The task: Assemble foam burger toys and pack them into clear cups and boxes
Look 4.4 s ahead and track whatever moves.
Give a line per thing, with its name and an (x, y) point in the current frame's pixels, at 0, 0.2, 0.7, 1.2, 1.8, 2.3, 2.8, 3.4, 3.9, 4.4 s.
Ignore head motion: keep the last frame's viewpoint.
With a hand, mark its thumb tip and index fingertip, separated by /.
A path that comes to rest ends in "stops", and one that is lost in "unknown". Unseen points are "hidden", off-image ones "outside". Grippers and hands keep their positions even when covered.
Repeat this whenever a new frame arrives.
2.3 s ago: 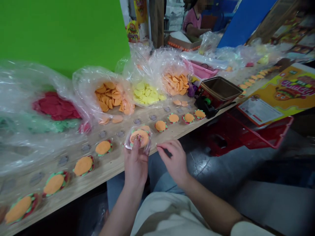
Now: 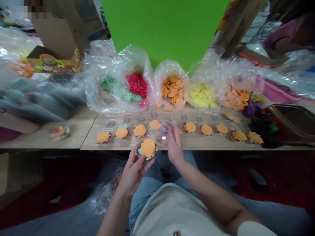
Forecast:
foam burger in clear cup: (148, 149) (153, 145) (154, 148) (155, 151) (169, 183) (170, 158) (164, 152) (172, 156) (168, 157) (172, 153)
left hand: (146, 156)/(140, 143) (149, 151)/(145, 140) (150, 149)/(147, 143) (147, 149)/(149, 144) (164, 173)/(166, 169) (174, 160)/(164, 152) (172, 151)/(164, 143) (174, 153)/(165, 147) (166, 153)/(161, 147) (172, 144)/(171, 141)

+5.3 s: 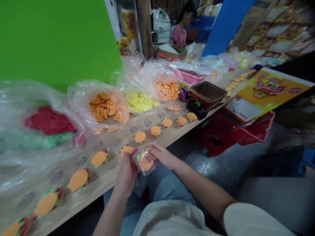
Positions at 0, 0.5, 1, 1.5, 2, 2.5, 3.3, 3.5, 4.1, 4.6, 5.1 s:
foam burger in clear cup: (146, 161) (149, 153) (151, 147) (141, 146) (129, 154) (111, 166) outside stops
foam burger in clear cup: (14, 229) (14, 229) (14, 229) (14, 229) (14, 229) (14, 229) (14, 229) outside outside (106, 204) (135, 224)
right hand: (147, 150)/(144, 152) (210, 103)/(209, 106) (209, 111)/(209, 113) (162, 147)/(159, 131) (143, 163)/(144, 144) (103, 182)/(105, 188) (110, 214)/(108, 216) outside outside (86, 192)/(98, 192) (124, 203)/(134, 209)

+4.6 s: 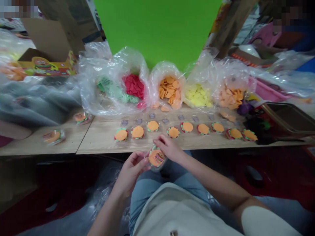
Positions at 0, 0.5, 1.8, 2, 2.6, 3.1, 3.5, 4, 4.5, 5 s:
foam burger in clear cup: (157, 157) (164, 186) (167, 172) (166, 170) (166, 155) (165, 154) (166, 154) (167, 154) (173, 158) (174, 147)
left hand: (147, 159)/(143, 157) (164, 174)/(163, 175) (156, 164)/(161, 161) (156, 163)/(160, 158) (157, 154)/(159, 147) (156, 152)/(159, 146) (167, 153)/(161, 145) (161, 149)/(161, 143) (169, 150)/(171, 146) (168, 143)/(169, 137)
right hand: (156, 141)/(157, 146) (160, 166)/(166, 176) (178, 164)/(172, 163) (178, 157)/(173, 154) (172, 153)/(173, 143) (167, 153)/(166, 148) (198, 139)/(193, 138) (177, 139)/(174, 140) (175, 138)/(181, 147) (185, 136)/(182, 145)

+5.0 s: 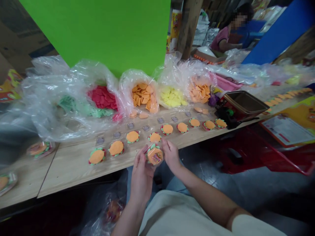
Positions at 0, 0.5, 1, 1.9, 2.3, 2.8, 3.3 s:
foam burger in clear cup: (155, 155) (160, 197) (167, 205) (165, 204) (172, 207) (173, 202) (172, 203)
left hand: (144, 155)/(146, 148) (155, 180)/(156, 181) (161, 196)/(161, 194) (158, 194)/(159, 194) (165, 194)/(165, 191) (165, 191)/(166, 189) (166, 188)/(167, 186)
right hand: (163, 141)/(163, 150) (165, 186)/(172, 186) (170, 197)/(176, 200) (166, 192)/(174, 196) (173, 196)/(178, 198) (171, 187)/(176, 191) (173, 191)/(176, 192)

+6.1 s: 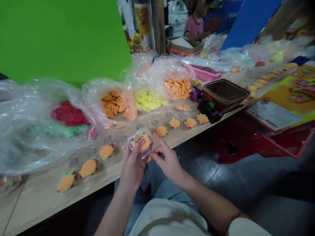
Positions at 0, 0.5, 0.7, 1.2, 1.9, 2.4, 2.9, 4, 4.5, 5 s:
foam burger in clear cup: (142, 143) (122, 150) (111, 155) outside outside stops
foam burger in clear cup: (67, 182) (67, 182) (67, 182) (67, 182) (67, 185) (44, 233) (59, 223) outside (127, 216) (124, 186)
left hand: (139, 145)/(139, 137) (110, 157)/(110, 147) (95, 164)/(91, 155) outside (53, 196)/(57, 199) outside (45, 232)/(51, 234) (114, 230)/(117, 233) (123, 221)/(121, 207) (119, 191)/(111, 184)
right hand: (151, 155)/(153, 135) (139, 162)/(143, 151) (118, 168)/(117, 168) (97, 225)/(92, 229) (87, 212)/(86, 215) (39, 232)/(51, 215) (44, 223)/(43, 202) (132, 220)/(138, 224) (127, 195)/(133, 203) (133, 166)/(133, 176)

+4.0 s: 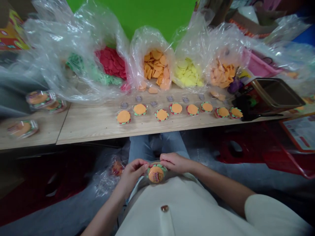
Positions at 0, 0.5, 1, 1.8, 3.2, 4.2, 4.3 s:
foam burger in clear cup: (156, 173) (154, 160) (157, 139) (157, 122) (172, 149) (209, 106) (208, 108)
left hand: (148, 164)/(147, 167) (157, 161)/(152, 152) (159, 139)/(149, 132) (162, 123)/(153, 118) (169, 141)/(171, 141) (211, 100)/(210, 101) (213, 103)/(210, 102)
right hand: (160, 163)/(163, 168) (157, 146)/(159, 154) (170, 126)/(165, 134) (170, 111)/(162, 116) (175, 133)/(176, 140) (280, 107)/(269, 111) (268, 105)/(264, 110)

